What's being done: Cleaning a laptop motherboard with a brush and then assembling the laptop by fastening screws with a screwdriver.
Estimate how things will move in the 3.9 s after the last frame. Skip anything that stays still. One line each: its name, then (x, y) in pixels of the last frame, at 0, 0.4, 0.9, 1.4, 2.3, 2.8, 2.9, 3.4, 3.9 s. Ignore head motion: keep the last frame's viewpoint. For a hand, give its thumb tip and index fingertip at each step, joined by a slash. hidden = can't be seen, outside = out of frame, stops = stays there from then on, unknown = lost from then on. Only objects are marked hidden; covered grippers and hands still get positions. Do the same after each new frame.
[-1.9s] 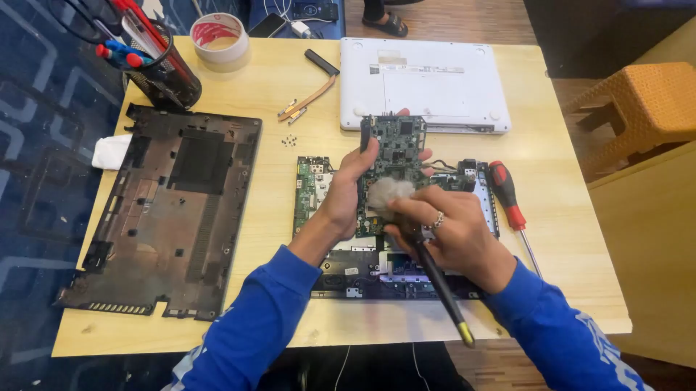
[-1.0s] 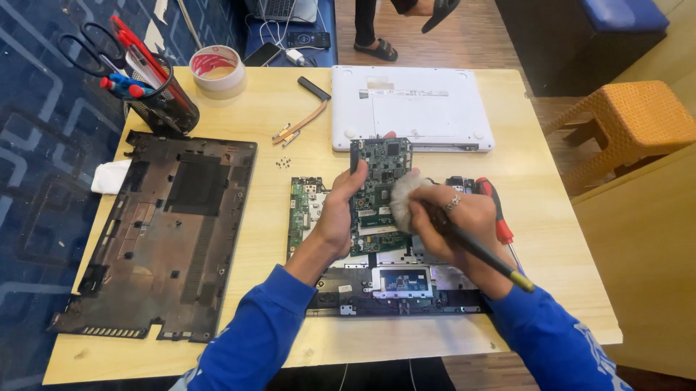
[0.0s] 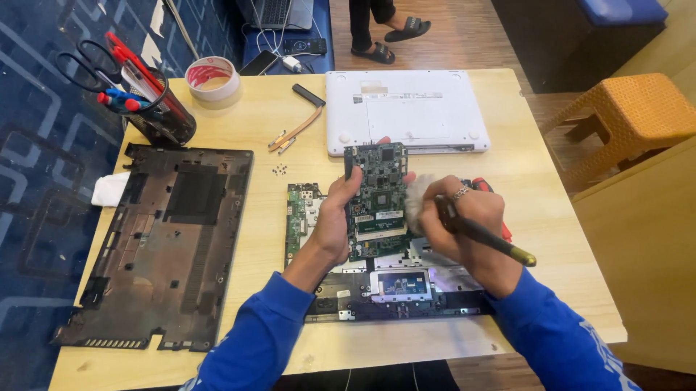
green laptop motherboard: (383, 202) (386, 192) (372, 190) (364, 187) (377, 199) (375, 181) (372, 193) (380, 195) (378, 202)
black-handled brush with fluffy bristles: (457, 223) (417, 264) (411, 261) (434, 238) (436, 233) (410, 248) (430, 226) (444, 237) (439, 236)
left hand: (360, 162)/(401, 160) (356, 164)/(399, 162) (336, 159)/(371, 141) (332, 155)/(368, 136) (348, 181)/(361, 174) (348, 167)/(353, 169) (346, 168)/(353, 168) (366, 165)/(406, 166) (369, 169)/(409, 172)
right hand: (430, 200)/(425, 202) (386, 233)/(378, 231) (383, 234)/(380, 238) (402, 215)/(394, 214) (408, 209)/(403, 191) (378, 234)/(374, 210) (398, 215)/(402, 186) (404, 222)/(416, 211) (404, 218)/(405, 206)

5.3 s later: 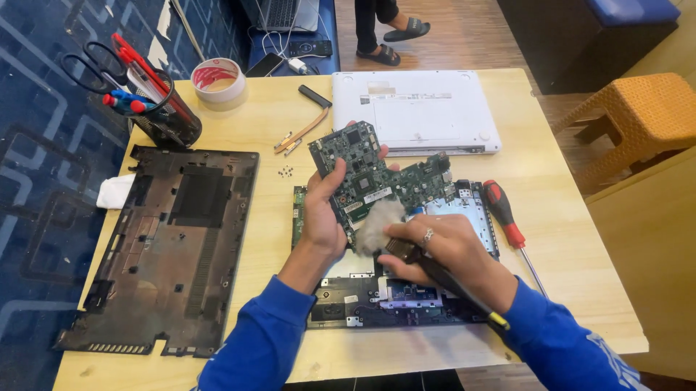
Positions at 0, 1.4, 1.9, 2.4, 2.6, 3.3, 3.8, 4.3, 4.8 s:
green laptop motherboard: (370, 185) (373, 191) (379, 196) (381, 200) (381, 201) (387, 201) (388, 201) (367, 188) (375, 212)
black-handled brush with fluffy bristles: (422, 261) (493, 208) (490, 190) (488, 192) (488, 193) (478, 194) (478, 196) (453, 237) (419, 238)
left hand: (343, 158)/(367, 142) (350, 155)/(369, 151) (359, 169)/(381, 157) (368, 184)/(394, 162) (371, 188)/(397, 167) (377, 195)/(388, 204) (371, 194)/(385, 198) (343, 155)/(379, 144) (367, 173)/(396, 132)
right hand: (383, 254)/(388, 236) (460, 173)/(469, 167) (443, 190)/(467, 168) (435, 188)/(468, 165) (438, 191)/(472, 167) (441, 201)/(460, 174) (429, 200)/(452, 170) (410, 232)/(429, 202) (380, 230)/(393, 197)

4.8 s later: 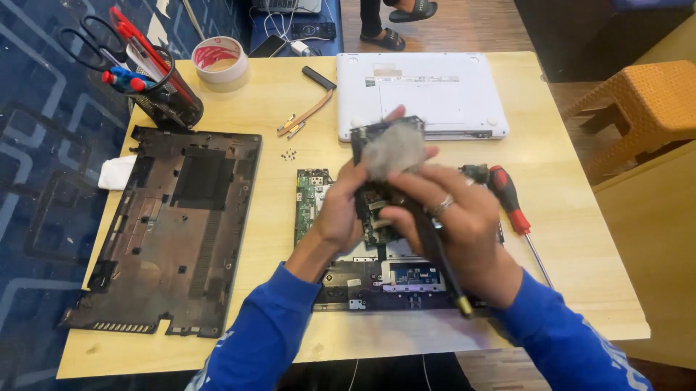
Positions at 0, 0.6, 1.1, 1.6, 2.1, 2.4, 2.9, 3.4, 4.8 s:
green laptop motherboard: (378, 193) (358, 151) (355, 153) (365, 143) (330, 147) (335, 148) (353, 161) (361, 169) (404, 146)
black-handled brush with fluffy bristles: (422, 219) (426, 239) (489, 190) (449, 196) (406, 205) (418, 235) (439, 220) (520, 168) (494, 172)
left hand: (371, 152)/(401, 112) (303, 126)/(328, 86) (275, 130)/(291, 116) (312, 136)/(360, 112) (285, 120)/(299, 110) (298, 122)/(338, 90) (329, 152)/(360, 138) (342, 135)/(386, 112) (355, 150)/(420, 135)
right hand: (383, 211)/(397, 178) (396, 211)/(394, 218) (478, 185)/(412, 178) (427, 194)/(412, 177) (396, 204)/(376, 191) (387, 233)/(383, 201) (404, 205)/(408, 179) (492, 141)/(511, 111) (456, 161)/(449, 164)

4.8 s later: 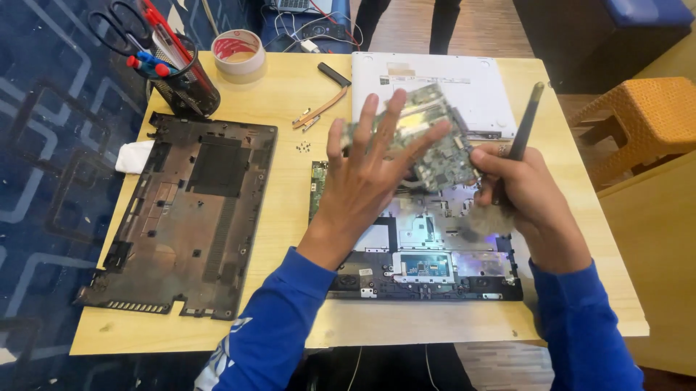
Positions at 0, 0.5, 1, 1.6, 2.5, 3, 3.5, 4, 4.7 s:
green laptop motherboard: (424, 139) (424, 85) stops
black-handled brush with fluffy bristles: (509, 168) (497, 99) (507, 114) (468, 161) (459, 180) (452, 185) (492, 186) (494, 193) (460, 236)
left hand: (374, 142)/(441, 128) (322, 154)/(359, 121) (359, 160)/(372, 156) (338, 162)/(355, 152) (382, 174)/(389, 168) (376, 177)/(387, 171) stops
right hand: (471, 157)/(464, 160) (471, 98)/(468, 105) (482, 98)/(482, 112) (429, 151)/(428, 176) (435, 172)/(440, 180) (430, 169)/(434, 180) (472, 175)/(482, 176) (472, 176)/(473, 183) (430, 219)/(430, 230)

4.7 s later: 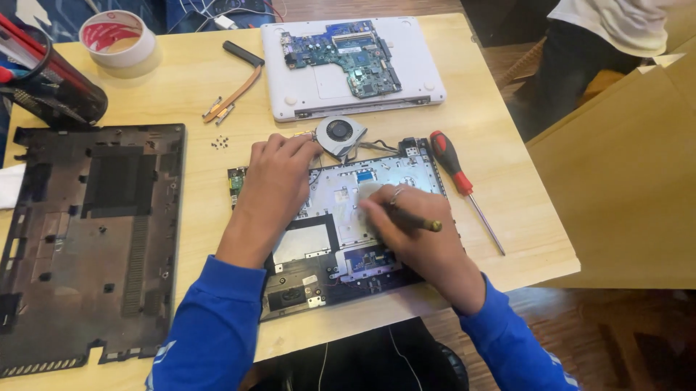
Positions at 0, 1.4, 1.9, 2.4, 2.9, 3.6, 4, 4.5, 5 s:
black-handled brush with fluffy bristles: (397, 212) (320, 220) (368, 213) (347, 221) (454, 143) (465, 117) stops
red and black screwdriver: (462, 182) (462, 182) (462, 182) (462, 182) (462, 182) (462, 182) (462, 180) (487, 158) (549, 134)
left hand: (301, 164)/(320, 152) (304, 167)/(319, 148) (295, 166)/(316, 151) (299, 166)/(317, 150) (309, 151)/(310, 146) (251, 118)/(255, 127) (274, 131)/(273, 137) (182, 118)/(181, 125) (209, 127)/(206, 129)
right hand: (363, 200)/(366, 210) (337, 221)/(352, 204) (383, 199)/(411, 192) (365, 196)/(383, 194) (457, 123)/(470, 122) (452, 110)/(464, 114) (427, 144)/(437, 133) (492, 90)/(474, 87) (545, 82)/(536, 59)

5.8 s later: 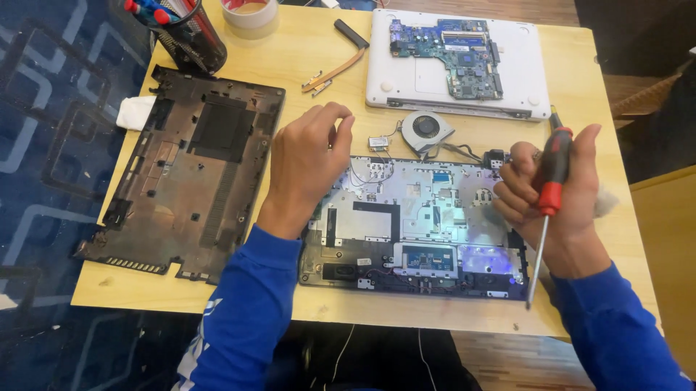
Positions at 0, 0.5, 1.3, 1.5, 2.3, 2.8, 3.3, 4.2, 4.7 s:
red and black screwdriver: (549, 199) (541, 174) (524, 208) (527, 216) (540, 223) (537, 259) (539, 257) (541, 248) (538, 243)
left hand: (347, 121)/(346, 125) (388, 157)/(393, 159) (494, 247)/(504, 225) (501, 255)/(509, 235) (501, 254)/(509, 238) (489, 269)/(485, 266) (489, 274)/(490, 262) (499, 271)/(494, 263) (499, 278)/(490, 255)
right hand: (597, 125)/(530, 179) (632, 146)/(558, 149) (517, 218)/(524, 174) (520, 229)/(525, 184) (554, 238)/(550, 205) (533, 287)/(538, 250) (520, 288)/(526, 263) (548, 285)/(523, 265) (534, 272)/(512, 257)

